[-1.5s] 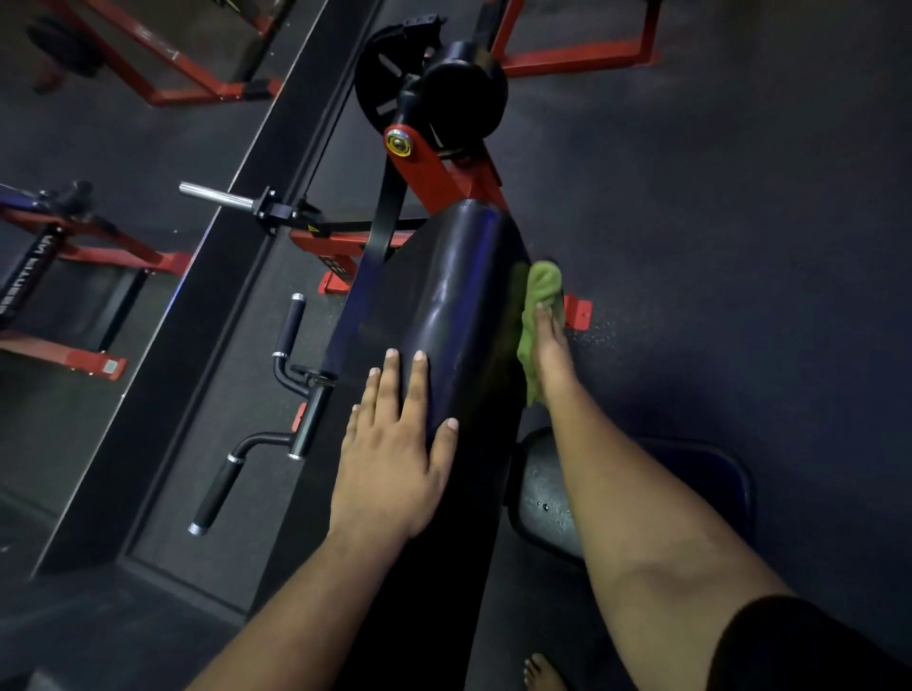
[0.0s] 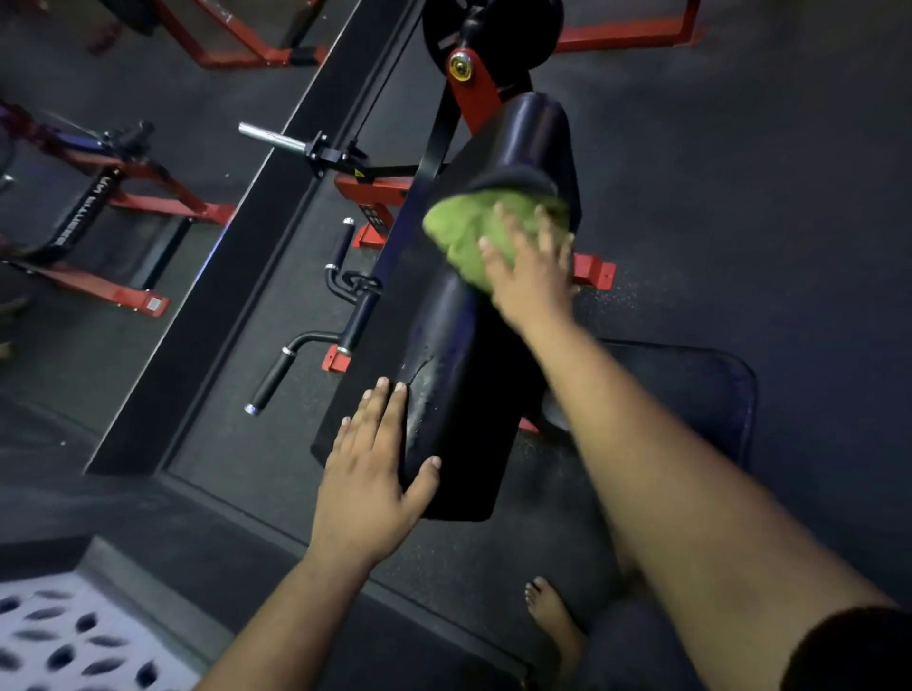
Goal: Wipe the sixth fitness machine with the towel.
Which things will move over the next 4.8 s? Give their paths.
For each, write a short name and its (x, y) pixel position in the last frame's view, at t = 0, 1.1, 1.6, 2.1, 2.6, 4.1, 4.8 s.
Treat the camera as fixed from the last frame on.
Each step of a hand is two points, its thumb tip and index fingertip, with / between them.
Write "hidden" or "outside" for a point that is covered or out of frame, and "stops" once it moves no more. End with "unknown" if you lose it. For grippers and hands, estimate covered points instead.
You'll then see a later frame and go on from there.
green and dark gray towel: (496, 228) (466, 379) (484, 392) (472, 442) (528, 352) (696, 373) (697, 366)
left hand: (434, 453)/(399, 384) (406, 470)/(372, 431) (405, 462)/(368, 416) (409, 459)/(374, 414) (450, 417)/(411, 357) (673, 430)/(622, 438) (649, 425)/(608, 437)
right hand: (484, 242)/(500, 206) (435, 406)/(461, 350) (470, 404)/(496, 360) (467, 462)/(489, 439) (495, 335)/(519, 318) (698, 410)/(666, 368) (695, 390)/(663, 356)

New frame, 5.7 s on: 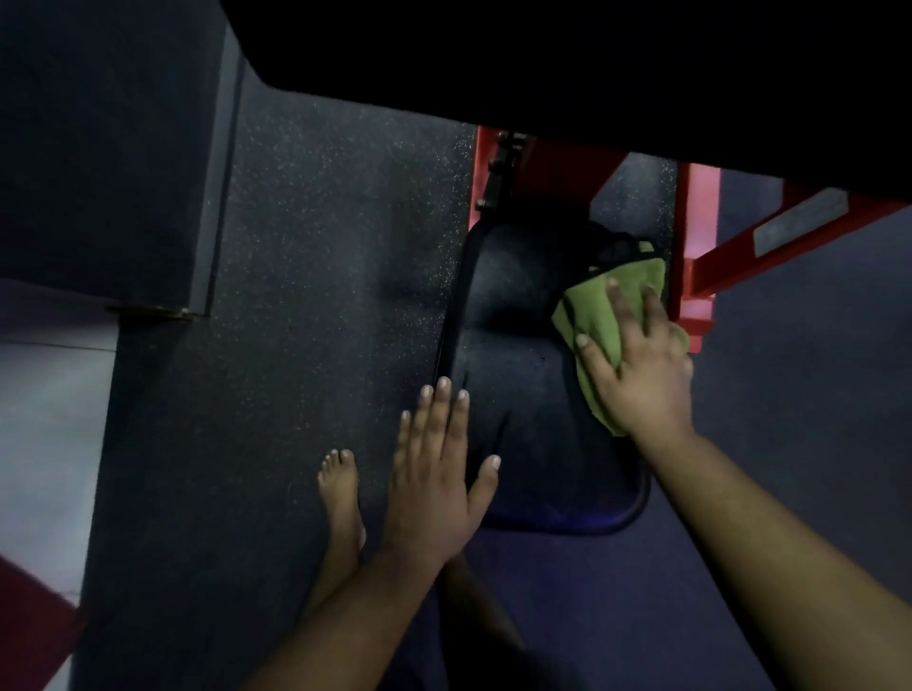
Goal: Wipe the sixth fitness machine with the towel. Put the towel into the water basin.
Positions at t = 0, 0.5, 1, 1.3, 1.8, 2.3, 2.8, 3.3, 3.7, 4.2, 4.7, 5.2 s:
green and dark gray towel: (616, 321) (518, 270) (495, 297) (541, 464) (614, 483) (599, 270) (660, 544) outside outside outside outside hidden
left hand: (490, 453)/(453, 393) (488, 482)/(439, 418) (478, 524)/(419, 453) (469, 527)/(413, 470) (472, 518)/(432, 459) (521, 465)/(467, 417) (604, 600)/(518, 538) outside unknown
right hand: (582, 341)/(612, 289) (457, 319)/(466, 265) (452, 327)/(461, 271) (520, 491)/(521, 423) (590, 519)/(598, 449) (584, 280)/(600, 229) (667, 556)/(633, 510) outside outside unknown

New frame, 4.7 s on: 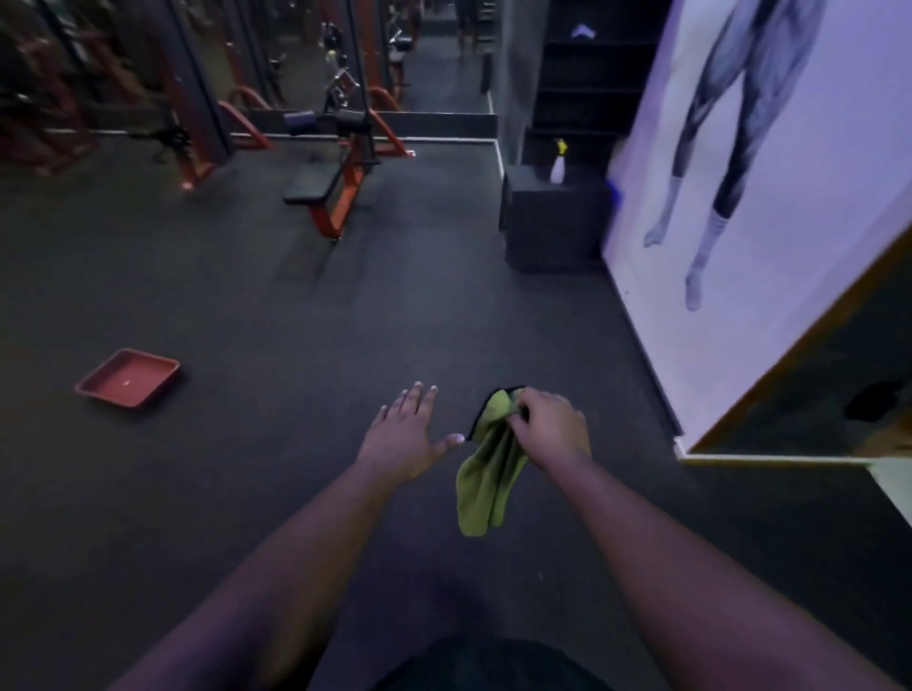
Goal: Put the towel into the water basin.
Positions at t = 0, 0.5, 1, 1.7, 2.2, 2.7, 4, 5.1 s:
green and dark gray towel: (489, 462) (354, 373) (265, 329) (142, 274) (109, 261) (76, 248) outside outside
left hand: (456, 428)/(425, 379) (324, 360)/(297, 339) (230, 301)/(230, 311) (74, 286)/(75, 304) (79, 240)/(84, 243) (47, 245)/(56, 236) outside outside
right hand: (512, 410)/(515, 408) (354, 346)/(356, 330) (267, 298)/(251, 273) (161, 227)/(171, 223) (97, 230)/(83, 218) (65, 228)/(40, 227) outside outside

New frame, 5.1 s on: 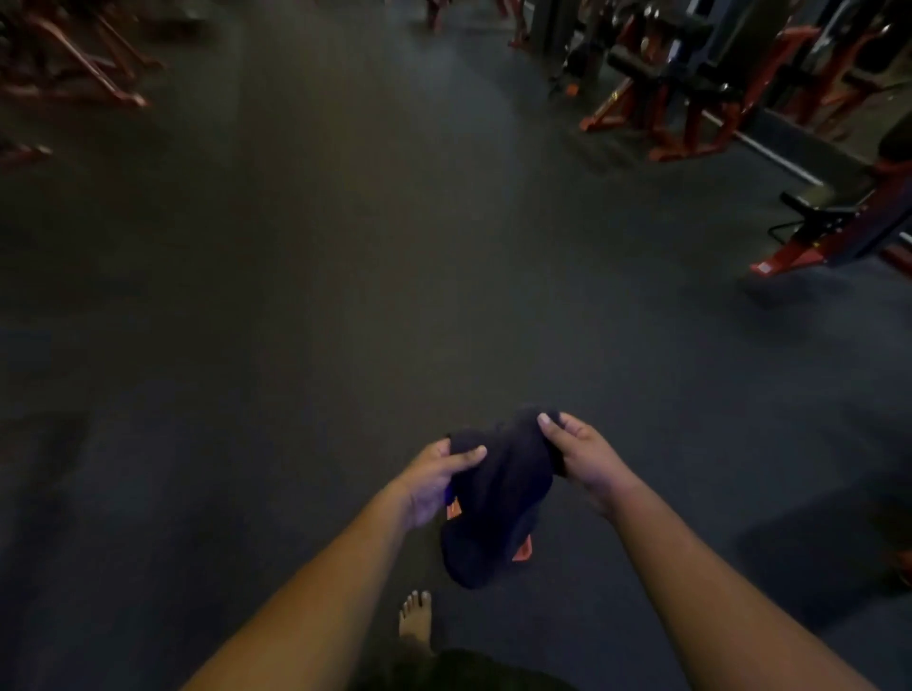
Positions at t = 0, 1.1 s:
left hand: (486, 456)/(492, 449) (463, 492)/(467, 490)
right hand: (536, 422)/(523, 427) (520, 498)/(513, 493)

